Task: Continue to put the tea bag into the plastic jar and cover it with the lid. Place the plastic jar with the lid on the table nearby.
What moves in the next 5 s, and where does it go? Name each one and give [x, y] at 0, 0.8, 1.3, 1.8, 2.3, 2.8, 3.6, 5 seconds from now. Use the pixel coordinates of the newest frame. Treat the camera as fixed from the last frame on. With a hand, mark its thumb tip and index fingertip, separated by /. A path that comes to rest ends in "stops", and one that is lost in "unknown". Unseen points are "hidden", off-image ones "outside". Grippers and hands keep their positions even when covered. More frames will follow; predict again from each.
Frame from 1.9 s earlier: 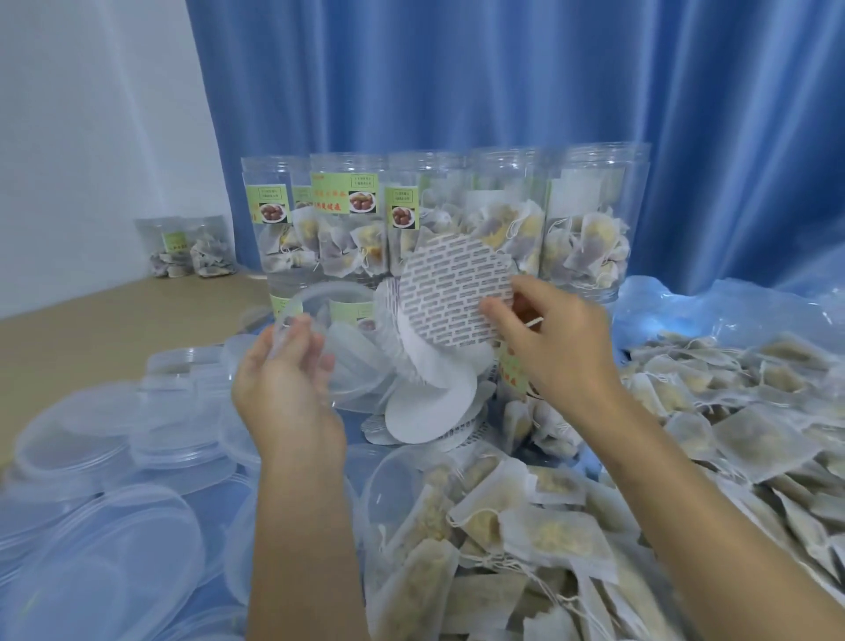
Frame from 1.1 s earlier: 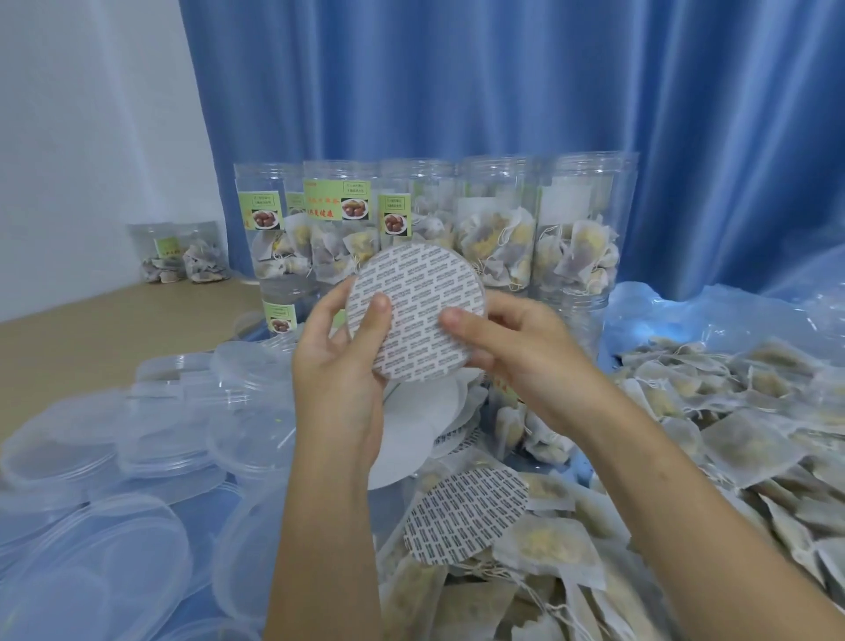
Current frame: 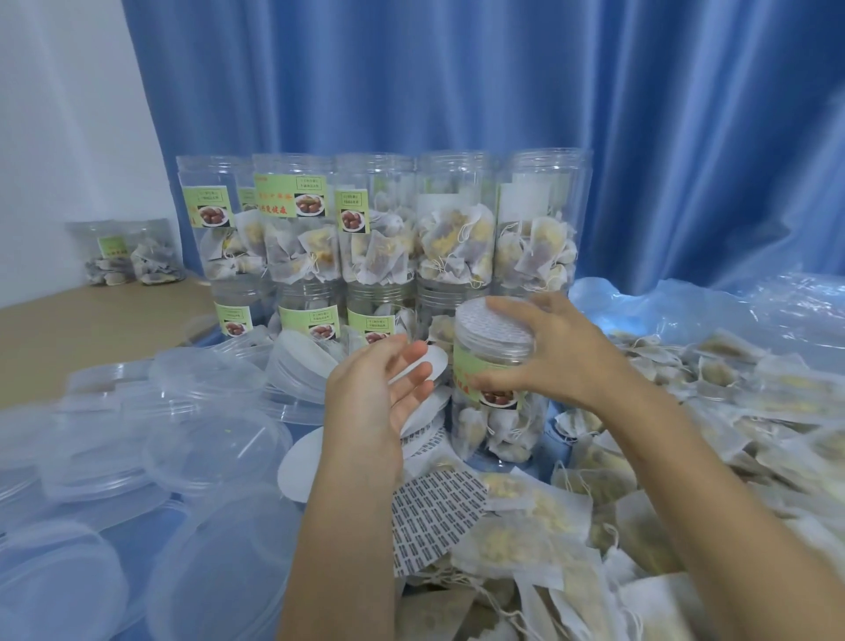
clear jar of tea bags with green label: [496, 394] [409, 338] [392, 346] [399, 321] [297, 263] outside [77, 294] [161, 253]
clear plastic lid: [499, 326] [483, 315] [488, 325] [451, 255] [342, 218] outside [95, 251] [153, 223]
round printed seal liner: [499, 321] hidden hidden [479, 246] [320, 158] outside [15, 234] hidden
left hand: [409, 339]/[411, 338] [354, 309]/[354, 303] [326, 299]/[328, 305] [317, 294]/[357, 319] [319, 326]/[306, 221] outside [13, 339]/outside [466, 225]/[459, 205]
right hand: [465, 386]/[482, 296] [504, 310]/[490, 249] [485, 327]/[475, 251] [441, 319]/[473, 204] [239, 238]/[359, 110] outside [78, 273]/[100, 273] [448, 181]/[456, 161]

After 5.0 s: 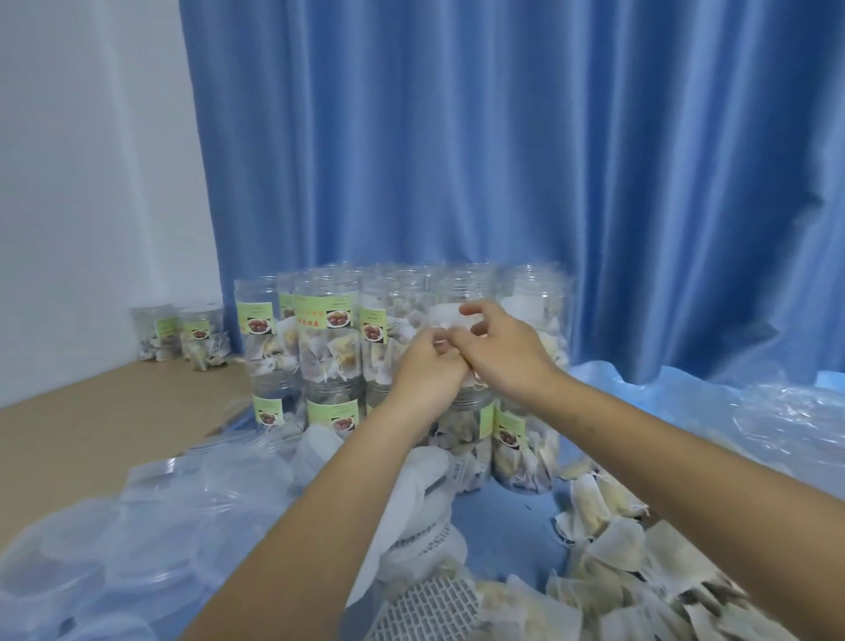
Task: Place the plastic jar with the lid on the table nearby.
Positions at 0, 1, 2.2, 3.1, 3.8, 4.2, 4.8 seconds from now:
clear jar of tea bags with green label: [535, 315] [530, 361] [504, 494] [497, 499] stops
white tea bag: hidden hidden [588, 501] [554, 508] [552, 458] [478, 435] [453, 449]
left hand: [462, 358]/[458, 335] [523, 388]/[481, 331] [479, 482]/[464, 457] [439, 467]/[444, 452] [428, 462]/[434, 454] [397, 454]/[404, 442] [363, 452]/[370, 440]
right hand: [447, 323]/[456, 300] [521, 343]/[557, 305] [563, 535]/[560, 521] [541, 535]/[550, 525] [551, 454]/[551, 448] [498, 420]/[499, 441] [453, 425]/[482, 399]

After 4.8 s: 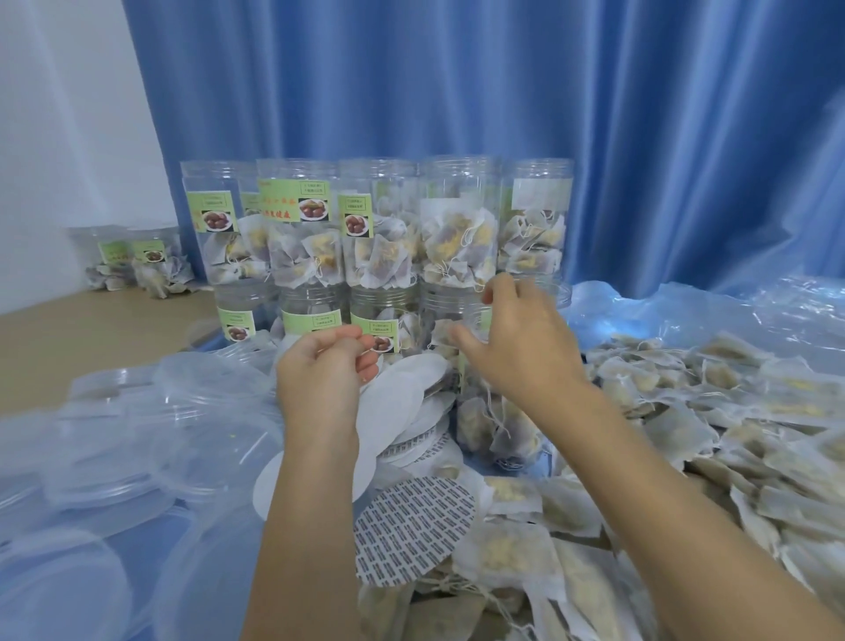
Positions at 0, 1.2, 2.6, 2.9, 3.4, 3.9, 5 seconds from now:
clear plastic lid: [211, 381] [211, 381] [208, 365] [299, 360] [365, 328] [391, 317] [500, 315]
round printed seal liner: [393, 403] [412, 359] [390, 391] [423, 333] [392, 322] [389, 318] [495, 312]
left hand: [353, 346]/[361, 329] [306, 404]/[274, 382] [229, 384]/[173, 383] [246, 356]/[260, 349] [347, 309]/[382, 314] [316, 285]/[341, 296] [395, 320]/[400, 316]
right hand: [456, 318]/[488, 291] [422, 360]/[426, 310] [399, 389]/[399, 360] [424, 343]/[455, 300] [390, 345]/[401, 285] [447, 273]/[381, 287] [461, 339]/[461, 297]

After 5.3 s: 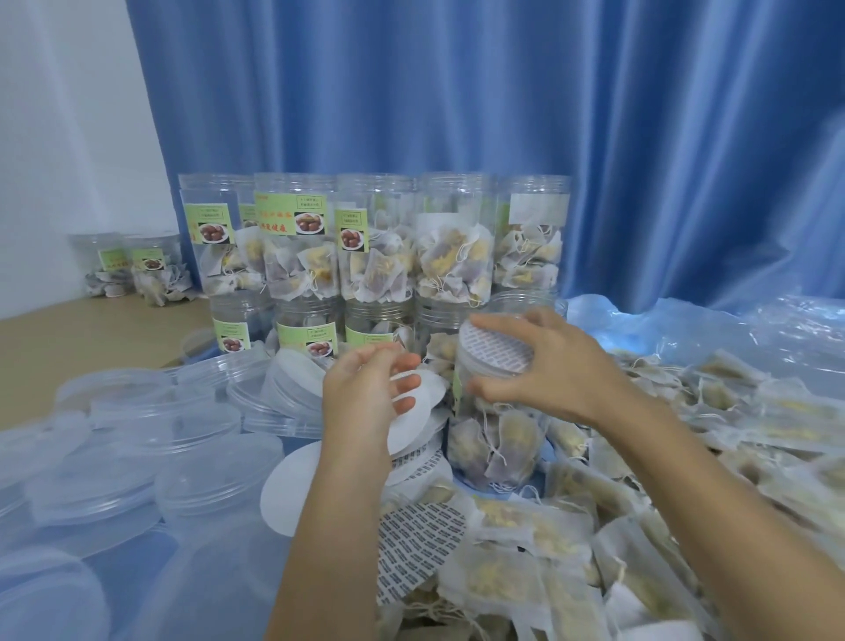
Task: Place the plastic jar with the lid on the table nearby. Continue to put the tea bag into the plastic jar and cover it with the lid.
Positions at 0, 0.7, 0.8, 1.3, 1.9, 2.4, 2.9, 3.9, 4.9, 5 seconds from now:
clear jar of tea bags with green label: [499, 412] [417, 358] [397, 360] [407, 367] [436, 322] [221, 294] outside [95, 231] hidden hidden
clear plastic lid: [502, 349] [510, 332] [488, 349] [501, 364] [510, 269] [246, 226] outside [90, 203] hidden hidden
round printed seal liner: [502, 344] hidden hidden hidden [526, 260] [241, 211] outside hidden hidden hidden
left hand: [396, 343]/[401, 343] [373, 323]/[387, 328] [349, 332]/[351, 331] [359, 345]/[349, 319] [372, 295]/[357, 330] [244, 368]/[186, 270] outside [21, 313]/[29, 271] [500, 240]/[465, 236] [518, 275]/[484, 271]
right hand: [466, 385]/[467, 310] [495, 332]/[505, 264] [488, 352]/[478, 284] [488, 344]/[483, 286] [499, 328]/[515, 262] [161, 301]/[257, 215] outside [7, 283]/[42, 249] [501, 228]/[498, 221] [510, 284]/[515, 285]

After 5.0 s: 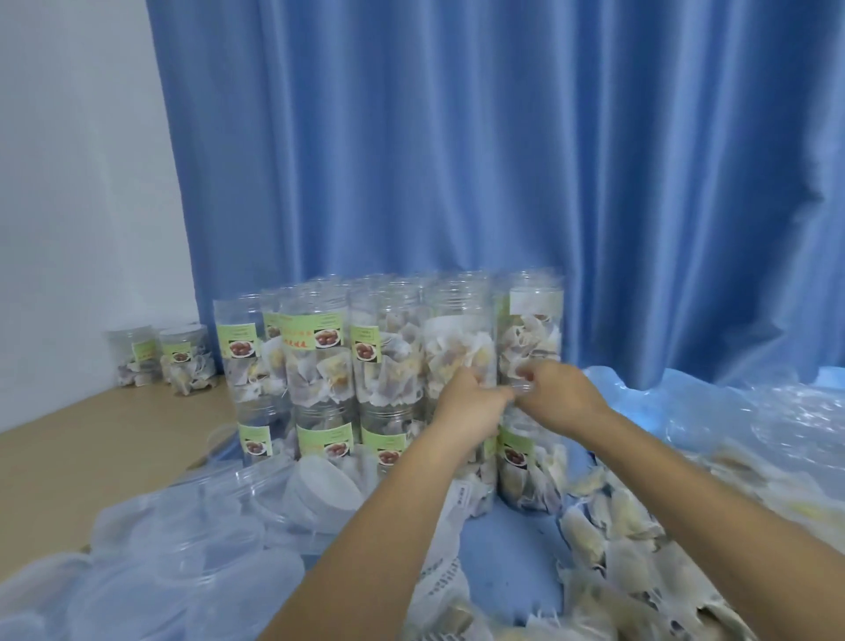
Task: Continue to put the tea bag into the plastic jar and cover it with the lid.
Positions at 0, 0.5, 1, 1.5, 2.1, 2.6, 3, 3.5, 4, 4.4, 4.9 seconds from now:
clear jar of tea bags with green label: [532, 460] [527, 508] [507, 530] stops
clear plastic lid: hidden hidden hidden hidden hidden [245, 525] [282, 537] [347, 485] [389, 465] [386, 443] [497, 437]
round printed seal liner: hidden hidden hidden hidden [414, 522] [399, 520] [379, 527] [393, 479] [394, 464] [387, 444] [497, 432]
white tea bag: hidden hidden [586, 555] [567, 527] [482, 485] hidden hidden hidden hidden hidden hidden
left hand: [517, 388]/[486, 377] [501, 463]/[495, 454] [465, 493]/[459, 481] [430, 485]/[436, 475] [359, 490]/[360, 478] [293, 556]/[277, 534] [282, 527]/[281, 535] [346, 456]/[337, 435] [438, 488]/[436, 471] [384, 469]/[372, 440] [447, 467]/[449, 466]
right hand: [512, 388]/[517, 385] [541, 450]/[531, 445] [583, 481]/[568, 470] [566, 515]/[549, 493] [465, 450]/[471, 441] [380, 565]/[373, 534] [392, 510]/[382, 504] [410, 462]/[401, 442] [430, 426]/[404, 437] [417, 458]/[440, 392] [460, 455]/[471, 395]

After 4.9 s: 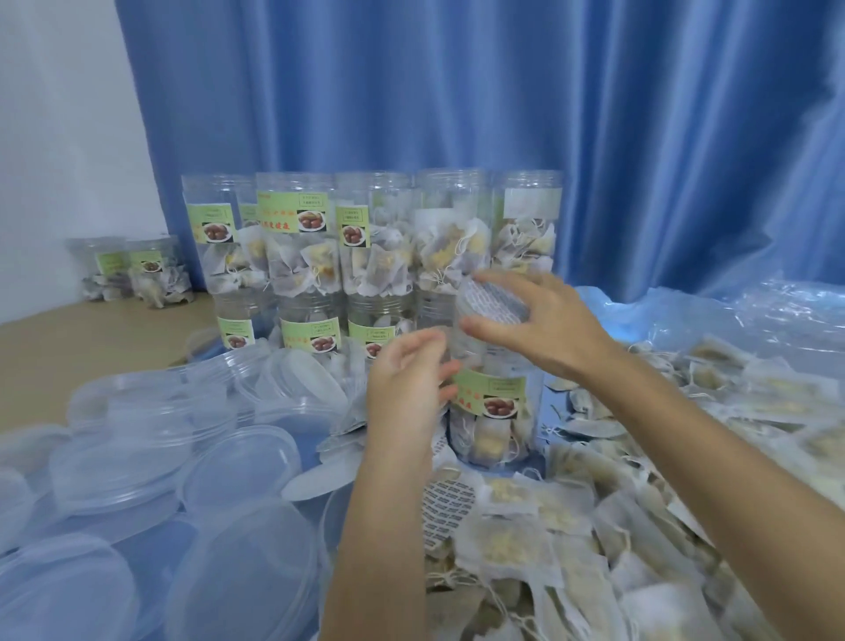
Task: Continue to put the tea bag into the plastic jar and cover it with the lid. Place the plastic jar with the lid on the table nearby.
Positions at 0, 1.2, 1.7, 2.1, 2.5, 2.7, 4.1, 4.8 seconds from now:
clear jar of tea bags with green label: [494, 397] [467, 350] [417, 378] [420, 380] [411, 351] [434, 341] outside [214, 250]
clear plastic lid: [495, 304] [551, 300] [498, 368] [503, 373] [451, 294] [477, 264] outside [140, 215]
round printed seal liner: [495, 300] hidden hidden hidden [456, 286] [483, 257] outside hidden
left hand: [444, 330]/[446, 328] [436, 317]/[411, 329] [350, 320]/[346, 321] [350, 328]/[333, 312] [338, 335]/[359, 337] [346, 313]/[374, 309] outside [89, 305]/[100, 287]
right hand: [457, 320]/[468, 270] [524, 306]/[523, 251] [508, 429]/[469, 310] [493, 333]/[474, 327] [439, 407]/[449, 300] [454, 360]/[467, 295] outside [100, 313]/[57, 308]

